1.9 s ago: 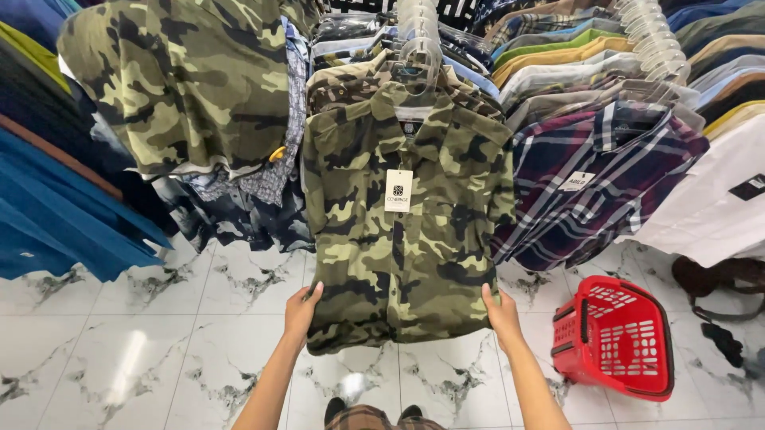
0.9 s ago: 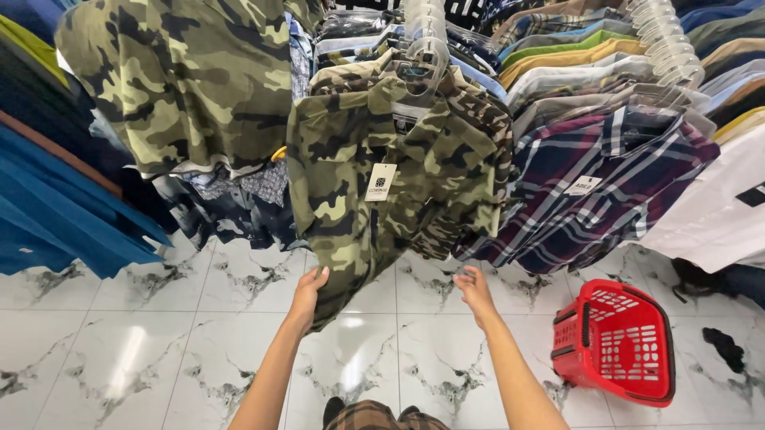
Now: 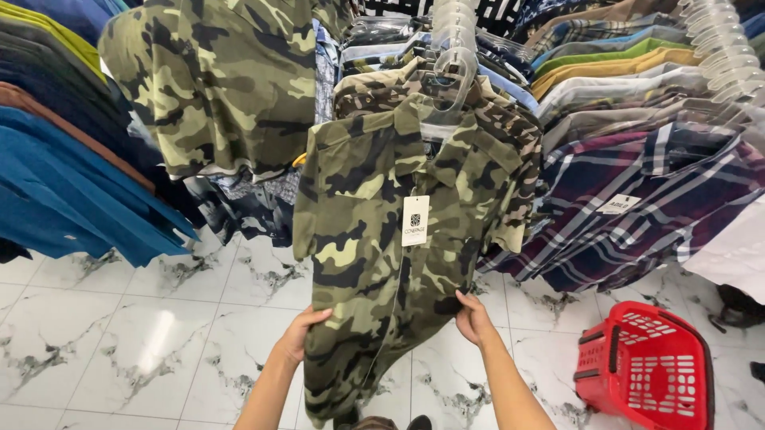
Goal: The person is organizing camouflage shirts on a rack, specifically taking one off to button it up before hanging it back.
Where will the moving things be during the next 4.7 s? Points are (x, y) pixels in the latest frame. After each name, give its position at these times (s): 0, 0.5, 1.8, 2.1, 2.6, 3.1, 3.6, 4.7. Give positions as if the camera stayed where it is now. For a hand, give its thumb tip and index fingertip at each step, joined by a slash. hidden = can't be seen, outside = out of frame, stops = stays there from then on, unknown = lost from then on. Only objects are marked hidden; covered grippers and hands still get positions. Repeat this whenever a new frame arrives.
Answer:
green camouflage shirt on clear hanger: (394, 253) (419, 236) (417, 225) (415, 217) (421, 179) (427, 172) (428, 196) (408, 250)
left hand: (333, 315)/(345, 302) (318, 262)/(320, 260) (339, 224)/(336, 230) (317, 221)/(315, 229) (362, 135)/(362, 104) (388, 119)/(383, 112) (386, 136)/(398, 128) (377, 206)/(383, 204)
right hand: (456, 292)/(448, 281) (536, 291)/(527, 296) (509, 247)/(509, 246) (515, 230)/(518, 235) (507, 156)/(513, 131) (508, 132)/(514, 124) (531, 156)/(519, 142) (482, 235)/(468, 230)

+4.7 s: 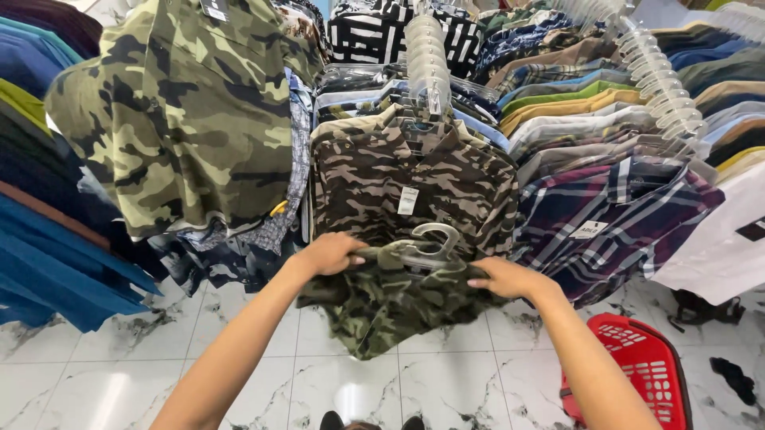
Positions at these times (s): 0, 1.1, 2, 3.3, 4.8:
green camouflage shirt on clear hanger: (397, 299) (410, 280) (427, 255) (400, 231) (413, 220)
left hand: (360, 254)/(365, 250) (358, 243)/(362, 233) (402, 219)/(387, 217) (342, 185)/(329, 181) (379, 150)/(378, 139)
right hand: (470, 278)/(456, 273) (461, 200)/(456, 210) (496, 179)/(488, 179) (568, 249)/(562, 241) (467, 149)/(470, 144)

